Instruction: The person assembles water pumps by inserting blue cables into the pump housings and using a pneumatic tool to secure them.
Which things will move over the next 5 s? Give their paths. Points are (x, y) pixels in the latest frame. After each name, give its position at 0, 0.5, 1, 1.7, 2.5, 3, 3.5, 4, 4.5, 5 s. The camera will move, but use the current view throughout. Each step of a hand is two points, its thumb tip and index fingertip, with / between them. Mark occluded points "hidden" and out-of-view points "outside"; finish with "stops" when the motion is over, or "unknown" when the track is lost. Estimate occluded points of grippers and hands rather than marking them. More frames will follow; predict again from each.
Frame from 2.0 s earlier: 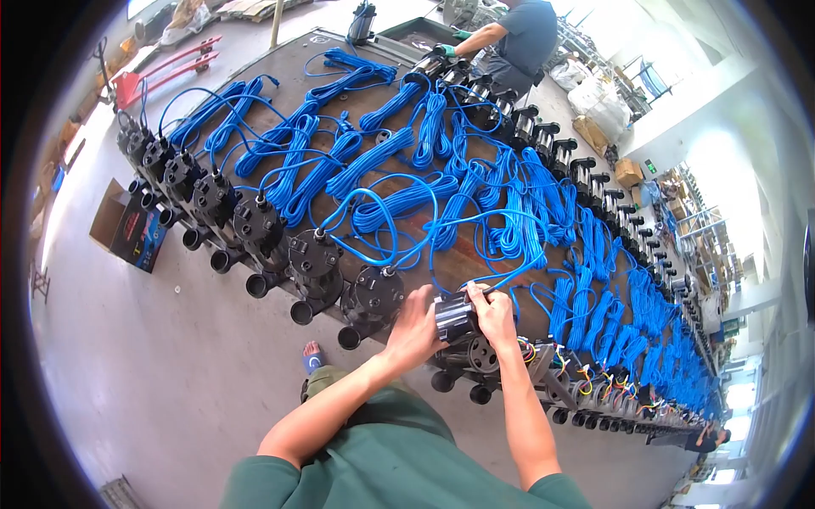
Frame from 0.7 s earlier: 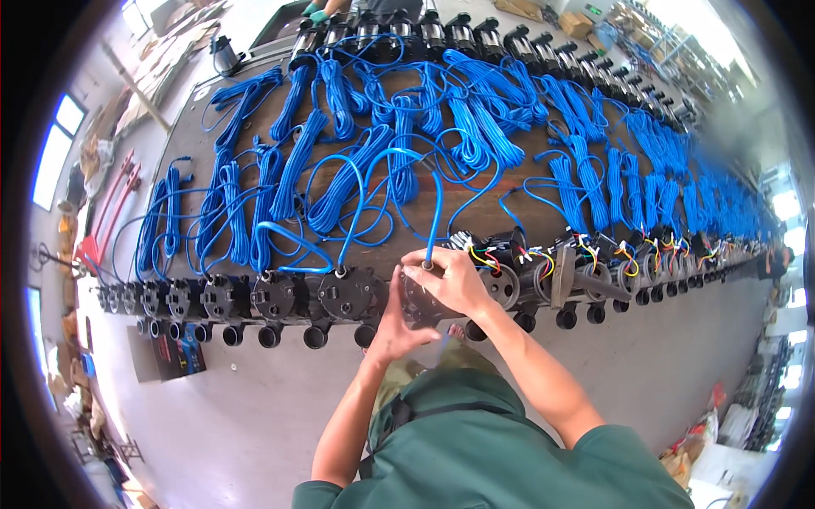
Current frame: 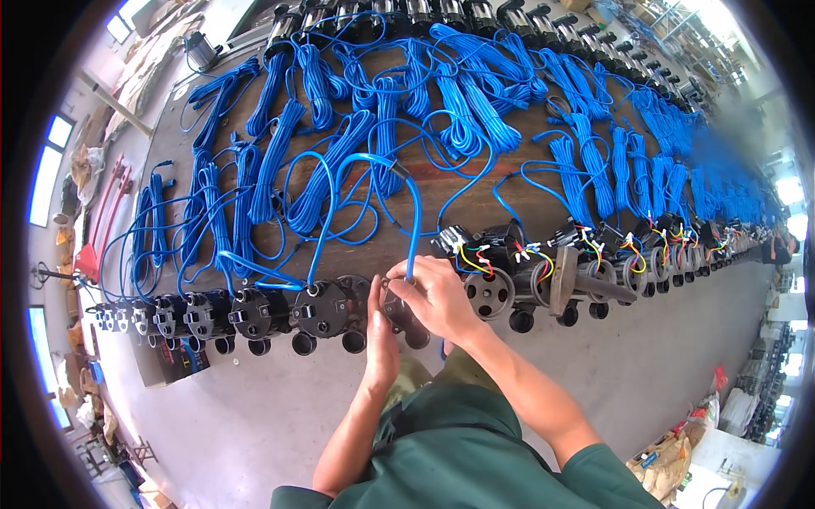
steel hammer with dark handle: (569, 282) (569, 282) (541, 321) (459, 335) (454, 314) (509, 311) (510, 338) (491, 332) (549, 352) (605, 284)
black pump cap with blue cable: (405, 305) (413, 311) (414, 310) (430, 296) (430, 290) (417, 299) (417, 321) (414, 318) (408, 316) (408, 298)
left hand: (380, 308)/(376, 278) (419, 307)/(404, 272) (418, 308)/(406, 273) (453, 330)/(411, 263) (447, 321)/(415, 266) (427, 337)/(386, 310) (433, 334)/(415, 320) (431, 328)/(420, 323) (428, 337)/(417, 331) (462, 228)/(446, 209)
right hand: (393, 282)/(396, 277) (597, 304)/(600, 275) (524, 344)/(535, 340) (449, 363)/(449, 335) (437, 347)/(448, 329) (499, 341)/(499, 350) (500, 361)/(500, 383) (486, 354)/(487, 376) (529, 375)/(538, 386) (619, 296)/(629, 282)

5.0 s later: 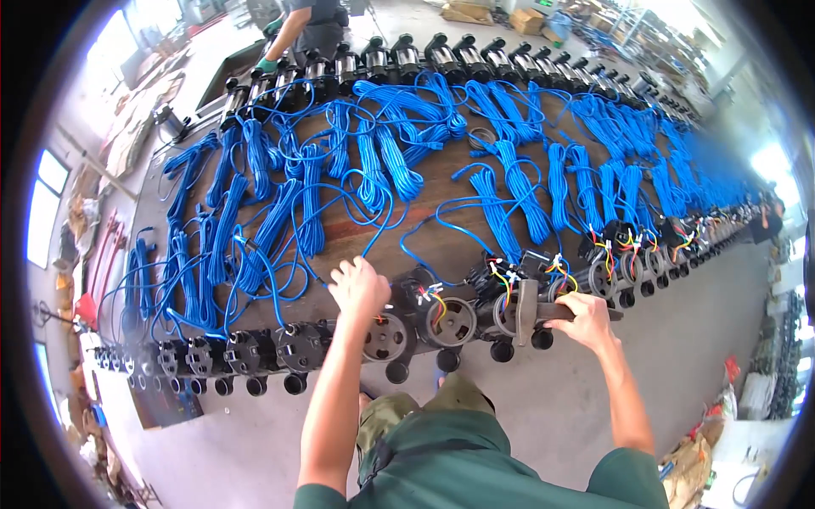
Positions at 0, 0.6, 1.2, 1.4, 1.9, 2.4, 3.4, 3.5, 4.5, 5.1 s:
black pump cap with blue cable: (369, 293) (381, 269) (395, 280) (401, 282) (415, 298) (411, 301) (409, 298) (408, 297) (409, 314) (395, 327)
left hand: (373, 279)/(357, 263) (367, 283)/(363, 249) (369, 316)/(375, 287) (369, 314)/(390, 302) (408, 322)/(367, 295) (406, 335)/(364, 305) (414, 345)/(376, 305) (415, 345)/(380, 306) (410, 360)/(369, 318) (414, 344)/(379, 318)
right hand: (549, 322)/(560, 305) (469, 262)/(449, 273) (387, 256)/(375, 258) (393, 255)/(379, 255) (404, 269)/(392, 272) (401, 260)/(393, 263) (392, 258)/(386, 261) (390, 258)/(385, 261) (379, 303)/(375, 300) (367, 318)/(361, 315)

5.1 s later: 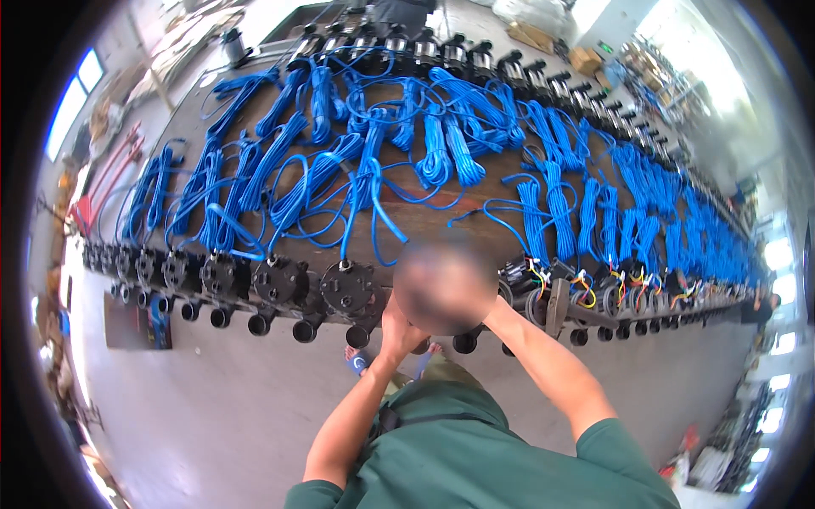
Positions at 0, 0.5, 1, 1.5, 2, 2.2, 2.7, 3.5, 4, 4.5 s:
steel hammer with dark handle: (563, 308) (563, 308) (563, 308) (563, 308) (515, 304) (509, 298) (438, 300) (441, 296) (468, 302) (503, 330)
black pump cap with blue cable: (430, 295) (424, 297) (424, 310) (425, 308) (427, 305) (432, 300) (433, 297) (438, 298) (431, 297) (410, 328)
left hand: (441, 317)/(415, 283) (424, 305)/(410, 278) (425, 307)/(411, 282) (425, 304)/(410, 280) (426, 305)/(411, 282) (431, 298)/(415, 276) (453, 321)/(422, 272) (456, 322)/(424, 272) (446, 319)/(415, 269) (431, 347)/(420, 349)
right hand: (421, 275)/(415, 271) (415, 284)/(407, 276) (426, 178)/(412, 176) (584, 331)/(584, 308) (509, 337)/(514, 330) (498, 322)/(505, 312) (450, 322)/(458, 304) (456, 317)/(471, 307) (476, 327)/(495, 323) (491, 357)/(497, 367)

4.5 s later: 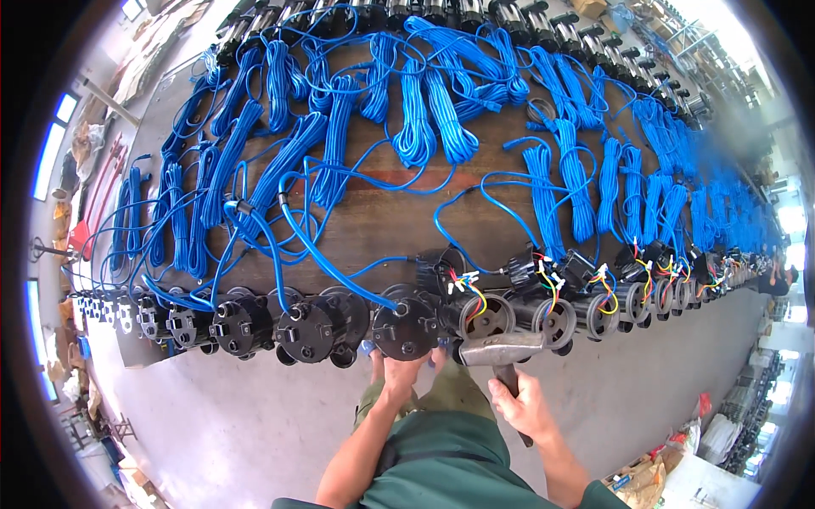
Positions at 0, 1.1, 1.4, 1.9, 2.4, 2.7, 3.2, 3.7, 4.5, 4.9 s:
steel hammer with dark handle: (503, 356) (448, 426) (470, 402) (453, 405) (455, 430) (449, 421) (478, 379) (428, 350) (611, 307) (628, 310)
black pump cap with blue cable: (405, 328) (407, 331) (406, 330) (406, 332) (406, 336) (405, 332) (410, 328) (406, 310) (404, 332) (404, 332)
black pump cap with blue cable: (439, 270) (439, 270) (439, 270) (439, 270) (439, 270) (439, 270) (439, 270) (439, 270) (463, 272) (426, 234)
left hand: (429, 349)/(418, 351) (429, 351)/(414, 335) (429, 348)/(412, 333) (430, 359)/(409, 338) (430, 356)/(416, 333) (430, 356)/(416, 341) (428, 347)/(419, 332) (428, 352)/(412, 346) (474, 258)/(458, 239) (415, 232)/(402, 230)
right hand: (490, 383)/(498, 390) (461, 419)/(470, 415) (479, 414)/(478, 406) (457, 411)/(471, 407) (462, 407)/(478, 412) (460, 408)/(475, 410) (472, 411)/(484, 402) (431, 389)/(452, 376) (614, 324)/(632, 307) (619, 315)/(632, 293)

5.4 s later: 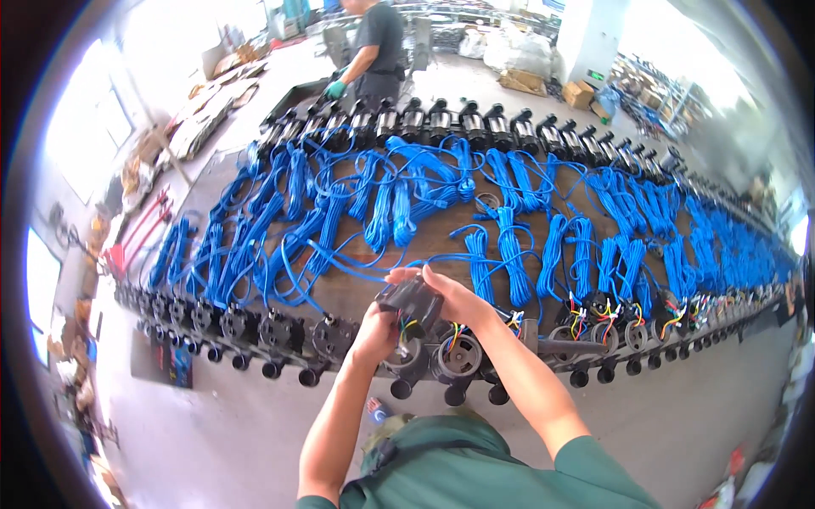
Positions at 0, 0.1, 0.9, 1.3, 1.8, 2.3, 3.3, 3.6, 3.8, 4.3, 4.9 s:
steel hammer with dark handle: (535, 341) (535, 341) (535, 341) (535, 341) (535, 341) (535, 341) (535, 341) (535, 341) (535, 341) (535, 341) (481, 359)
black pump cap with blue cable: (413, 305) (415, 307) (418, 326) (423, 325) (428, 325) (426, 330) (409, 349) (394, 354) (392, 355) (400, 362) (399, 361)
left hand: (399, 311)/(403, 290) (401, 316)/(411, 309) (412, 343)/(404, 334) (427, 349)/(391, 315) (421, 359)/(385, 336) (416, 348)/(387, 323) (425, 367)/(398, 346) (371, 345)/(377, 325) (382, 343)/(382, 322) (399, 350)/(394, 331) (399, 352)/(394, 330)
right hand: (426, 265)/(395, 275) (414, 267)/(389, 282) (405, 295)/(409, 306) (409, 288)/(418, 298) (423, 284)/(433, 296) (421, 290)/(431, 300) (387, 318)/(396, 320) (378, 324)/(387, 329) (379, 324)/(389, 332) (564, 351)/(562, 331) (481, 398)/(484, 406)

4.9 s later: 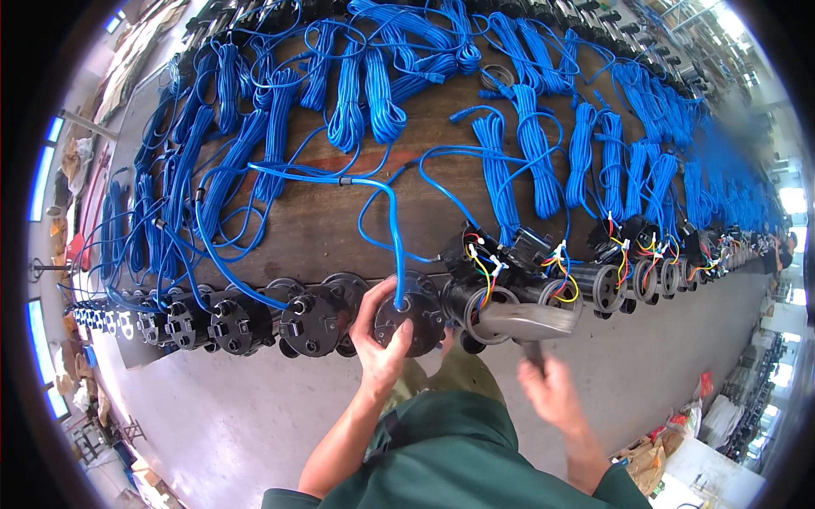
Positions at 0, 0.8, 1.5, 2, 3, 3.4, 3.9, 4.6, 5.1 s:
steel hammer with dark handle: (527, 327) (485, 336) (497, 339) (411, 330) (457, 333) (509, 321) (504, 339) (483, 339) (492, 345)
black pump cap with blue cable: (407, 322) (407, 323) (420, 312) (419, 310) (414, 306) (418, 303) (405, 321) stops
left hand: (411, 324)/(395, 282) (409, 325)/(396, 285) (443, 341)/(406, 281) (443, 331)/(408, 272) (436, 334)/(398, 275) (434, 335)/(387, 271) (430, 344)/(420, 333) (426, 343)/(411, 316) (430, 334)/(413, 313)
right hand: (519, 365)/(519, 368) (485, 378)/(490, 378) (499, 365)/(513, 355) (442, 356)/(459, 342) (479, 368)/(486, 355) (506, 355)/(512, 364) (495, 371)/(498, 383) (478, 371)/(484, 381) (486, 372)/(490, 388)

